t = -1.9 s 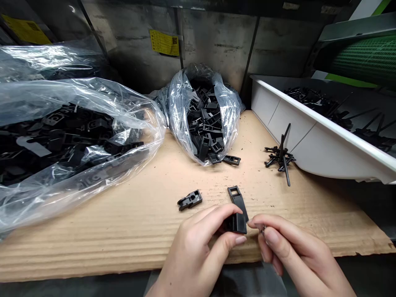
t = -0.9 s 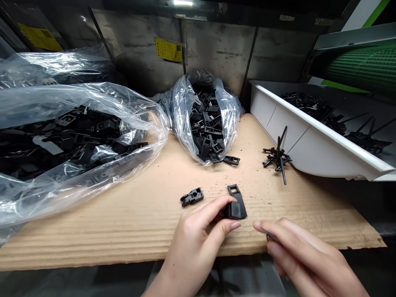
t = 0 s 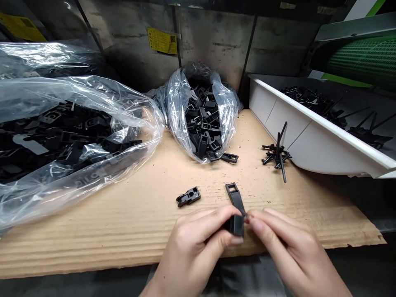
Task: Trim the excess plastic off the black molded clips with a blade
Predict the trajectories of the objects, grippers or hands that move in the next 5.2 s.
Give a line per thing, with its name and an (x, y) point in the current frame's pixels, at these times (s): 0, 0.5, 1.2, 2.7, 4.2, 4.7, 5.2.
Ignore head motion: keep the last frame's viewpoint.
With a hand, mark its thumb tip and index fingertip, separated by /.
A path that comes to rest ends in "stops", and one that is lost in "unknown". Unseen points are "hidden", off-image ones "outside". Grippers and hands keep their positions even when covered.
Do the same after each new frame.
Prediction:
black molded plastic clip: (234, 225) (237, 235) (226, 215) (224, 216) (234, 227) (229, 225) (230, 225)
small metal trimming blade: (247, 218) (262, 228) (282, 232) (264, 223) hidden (258, 230) (255, 228)
left hand: (237, 233)/(250, 228) (242, 246)/(256, 235) (226, 218)/(225, 207) (227, 220)/(238, 208) (234, 232)/(245, 228) (234, 230)/(244, 224) (234, 230)/(243, 226)
right hand: (252, 225)/(242, 234) (245, 230)/(246, 243) (257, 229)/(270, 254) (262, 231)/(244, 202) unknown

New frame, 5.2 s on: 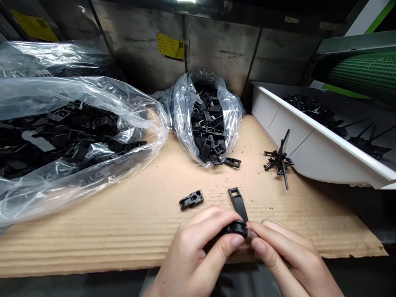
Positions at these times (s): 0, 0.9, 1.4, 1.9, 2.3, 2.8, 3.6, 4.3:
black molded plastic clip: (234, 229) (236, 234) (236, 235) (235, 235) (232, 230) (238, 242) stops
left hand: (238, 235)/(248, 231) (243, 241)/(251, 231) (242, 244)/(250, 233) (242, 244)/(250, 235) (238, 238)/(245, 231) (246, 251)/(258, 243) stops

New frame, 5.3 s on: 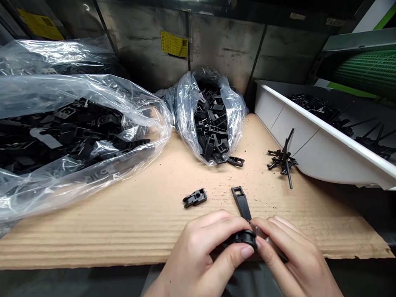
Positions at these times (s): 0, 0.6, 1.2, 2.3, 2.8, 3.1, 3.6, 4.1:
black molded plastic clip: (242, 238) (242, 238) (242, 236) (240, 236) (236, 226) (240, 230) (240, 231) (243, 238)
small metal trimming blade: (260, 233) (260, 233) (261, 234) (271, 233) (267, 236) (263, 237) (256, 238) (269, 230)
left hand: (249, 250)/(260, 240) (250, 248)/(260, 238) (247, 247)/(260, 238) (249, 245)/(262, 248) (245, 232)/(252, 228) (242, 237)/(256, 232) (245, 237)/(251, 242) (249, 244)/(260, 248)
right hand: (256, 239)/(250, 234) (256, 240)/(250, 232) (258, 242)/(251, 234) (253, 233)/(247, 240) (266, 250)/(252, 229) unknown

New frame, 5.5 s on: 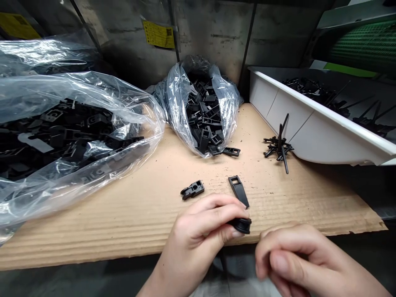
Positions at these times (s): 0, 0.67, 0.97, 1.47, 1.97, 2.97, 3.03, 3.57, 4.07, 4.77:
black molded plastic clip: (240, 224) (244, 230) (246, 234) (241, 219) (243, 223) (245, 228) (245, 229) (243, 226) (245, 234) (238, 218)
small metal trimming blade: hidden (259, 229) (260, 234) (271, 225) (279, 233) (260, 231) (260, 233) (263, 233) (258, 239) (255, 235)
left hand: (235, 227)/(254, 220) (235, 227)/(254, 219) (238, 230)/(256, 223) (242, 226)/(249, 216) (236, 226)/(249, 215) (237, 230)/(255, 224) (238, 231)/(255, 225) (234, 226)/(253, 223) (242, 233)/(259, 234) (238, 223)/(249, 213)

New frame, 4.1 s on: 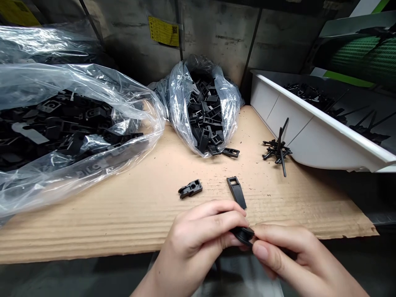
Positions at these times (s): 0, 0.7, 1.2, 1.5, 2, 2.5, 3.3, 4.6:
black molded plastic clip: (242, 235) (235, 219) (237, 222) (234, 218) (233, 217) (234, 213) stops
small metal trimming blade: (254, 241) (252, 236) (250, 233) (249, 231) (247, 221) (251, 231) (249, 217) (248, 219)
left hand: (239, 234)/(256, 235) (235, 224)/(247, 214) (236, 226)/(250, 221) (234, 222)/(245, 214) (233, 220)/(246, 214) (237, 218)/(239, 202) (235, 220)/(245, 213) (233, 218)/(244, 213)
right hand: (252, 247)/(246, 268) (260, 236)/(251, 244) (256, 230)/(242, 230) (255, 236)/(241, 234) (249, 232)/(233, 224) (257, 235)/(244, 239) (251, 226)/(247, 243) (246, 222)/(242, 250)

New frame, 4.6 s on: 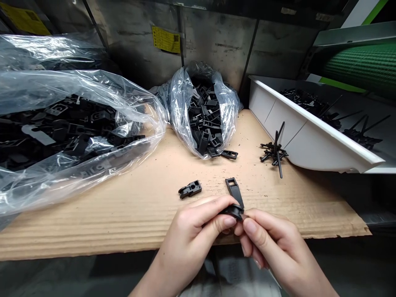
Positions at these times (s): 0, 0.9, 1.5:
small metal trimming blade: (245, 217) (242, 227) (249, 221)
right hand: (243, 220)/(240, 247) (242, 229)/(237, 252) (244, 224)/(249, 257)

